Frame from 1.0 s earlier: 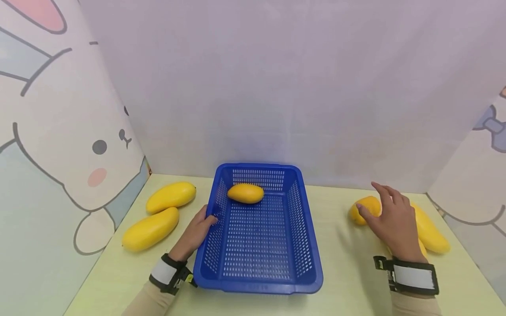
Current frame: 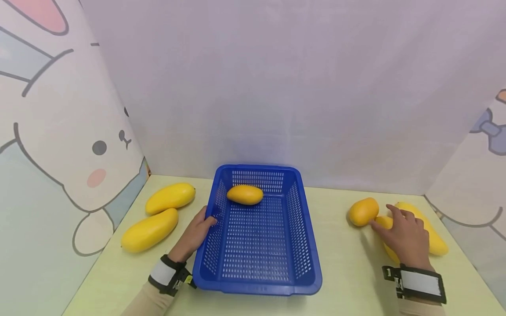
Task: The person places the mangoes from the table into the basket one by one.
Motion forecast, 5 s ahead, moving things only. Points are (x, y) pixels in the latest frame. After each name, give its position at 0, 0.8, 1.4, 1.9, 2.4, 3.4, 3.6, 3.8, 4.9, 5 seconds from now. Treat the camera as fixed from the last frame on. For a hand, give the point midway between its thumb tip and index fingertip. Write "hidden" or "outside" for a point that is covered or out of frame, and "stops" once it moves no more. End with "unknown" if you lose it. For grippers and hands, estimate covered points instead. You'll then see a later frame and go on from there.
right hand: (381, 215) (383, 221) (384, 223) (383, 223) (381, 225) (381, 226) (381, 226) (382, 225) (383, 216) (383, 215)

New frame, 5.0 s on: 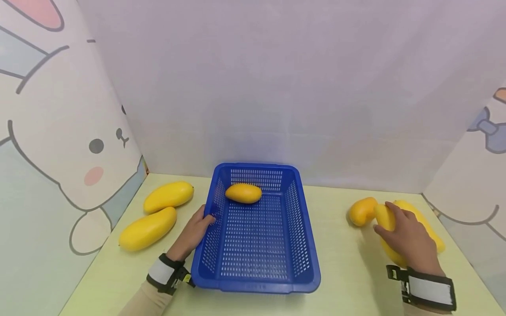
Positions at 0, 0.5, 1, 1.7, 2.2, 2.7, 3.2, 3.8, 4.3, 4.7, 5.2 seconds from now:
large yellow mango: (395, 235) (393, 232) (389, 230) (379, 228) (372, 227) (363, 227) (353, 226) (341, 223) (332, 222) (328, 221) (321, 220)
right hand: (381, 214) (379, 209) (375, 208) (365, 206) (360, 205) (351, 207) (342, 208) (329, 209) (321, 209) (316, 210) (309, 208)

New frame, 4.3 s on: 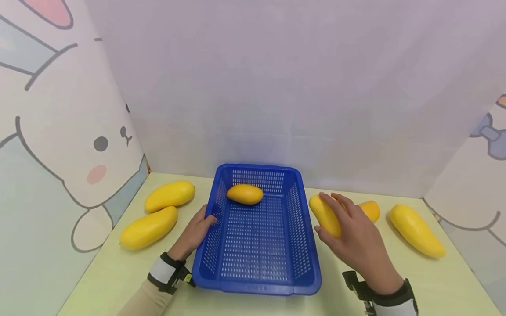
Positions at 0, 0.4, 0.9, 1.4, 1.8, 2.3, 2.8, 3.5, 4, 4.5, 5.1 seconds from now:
large yellow mango: (334, 224) (329, 224) (322, 222) (313, 222) (306, 220) (298, 216) (288, 213) (272, 211) (259, 210) (253, 210) (250, 206)
right hand: (323, 211) (317, 212) (310, 210) (302, 211) (294, 211) (286, 208) (276, 205) (259, 204) (247, 206) (241, 206) (239, 202)

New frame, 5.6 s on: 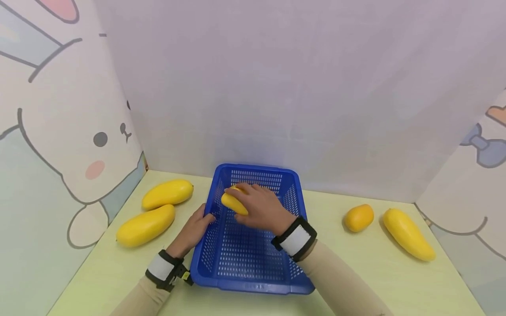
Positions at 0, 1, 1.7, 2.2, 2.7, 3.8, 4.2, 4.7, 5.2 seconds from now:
right hand: (234, 203) (229, 210) (230, 214) (231, 217) (231, 217) (231, 216) (231, 216) (230, 215) (229, 210)

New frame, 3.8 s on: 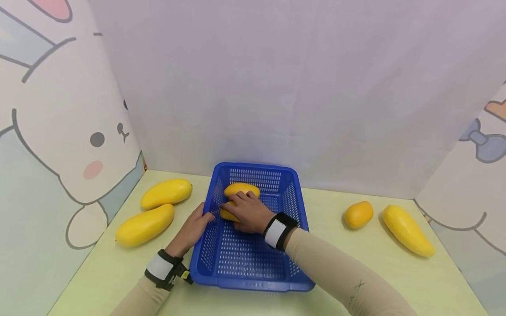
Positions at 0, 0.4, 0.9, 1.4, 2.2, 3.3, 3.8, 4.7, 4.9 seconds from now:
right hand: (230, 215) (230, 215) (229, 214) (228, 209) (226, 203) (233, 187) (240, 183) (259, 177) (263, 177)

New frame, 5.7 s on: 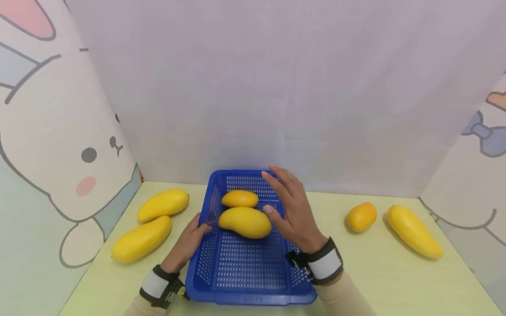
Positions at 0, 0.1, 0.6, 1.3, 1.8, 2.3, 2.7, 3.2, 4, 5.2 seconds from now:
right hand: (268, 190) (269, 191) (273, 196) (299, 189) (311, 184) (325, 178) (334, 173) (344, 170) (349, 173) (351, 191)

